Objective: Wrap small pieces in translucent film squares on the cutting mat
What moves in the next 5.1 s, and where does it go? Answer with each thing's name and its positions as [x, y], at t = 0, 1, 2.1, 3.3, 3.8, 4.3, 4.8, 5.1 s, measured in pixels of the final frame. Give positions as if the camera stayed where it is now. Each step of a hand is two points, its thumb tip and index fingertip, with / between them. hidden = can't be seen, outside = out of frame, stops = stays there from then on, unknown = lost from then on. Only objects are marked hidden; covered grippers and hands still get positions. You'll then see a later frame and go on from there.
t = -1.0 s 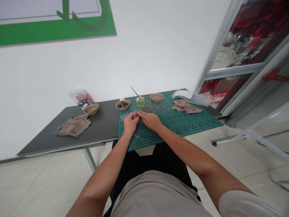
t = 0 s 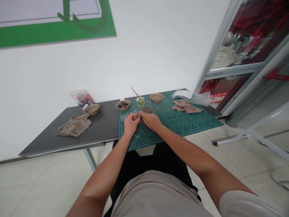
left hand: [141, 116]/[139, 117] [140, 114]/[137, 115] [140, 116]/[139, 118] [142, 123]/[141, 120] stops
right hand: [143, 118]/[139, 113] [143, 118]/[138, 113] [141, 118]/[138, 114] [142, 121]/[143, 121] [143, 122]/[142, 123] [143, 124]/[143, 123] [142, 118]/[140, 116] [143, 119]/[140, 116]

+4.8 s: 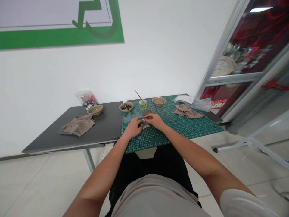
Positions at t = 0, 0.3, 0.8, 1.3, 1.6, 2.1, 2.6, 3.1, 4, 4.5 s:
right hand: [145, 120]/[143, 118] [146, 121]/[143, 119] [146, 122]/[142, 119] [146, 121]/[144, 117] [145, 122]/[146, 119] [143, 124]/[145, 122] [144, 122]/[144, 120] [146, 120]/[146, 118] [145, 122]/[142, 120] [144, 125]/[142, 125]

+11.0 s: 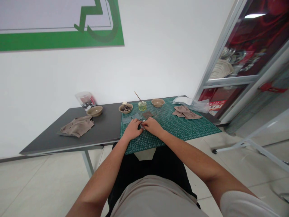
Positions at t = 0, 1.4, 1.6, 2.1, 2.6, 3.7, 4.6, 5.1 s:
small dark piece with translucent film wrapper: [142, 125] [143, 124] [143, 124] [142, 124] [144, 124] [142, 121] [144, 120] [145, 116]
left hand: [142, 128]/[143, 123] [142, 129]/[143, 123] [142, 128]/[143, 122] [141, 127]/[143, 124] [142, 126]/[143, 125] [137, 124]/[139, 122] [142, 121]/[140, 120] [143, 121]/[141, 119]
right hand: [143, 126]/[143, 128] [143, 126]/[143, 128] [143, 127]/[144, 129] [143, 127]/[142, 126] [143, 128]/[144, 121] unknown

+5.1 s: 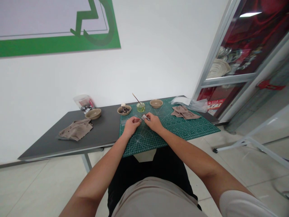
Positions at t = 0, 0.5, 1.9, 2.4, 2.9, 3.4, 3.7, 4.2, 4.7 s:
small dark piece with translucent film wrapper: [144, 118] [139, 121] stops
right hand: [145, 119]/[144, 118] [141, 121]/[137, 118] stops

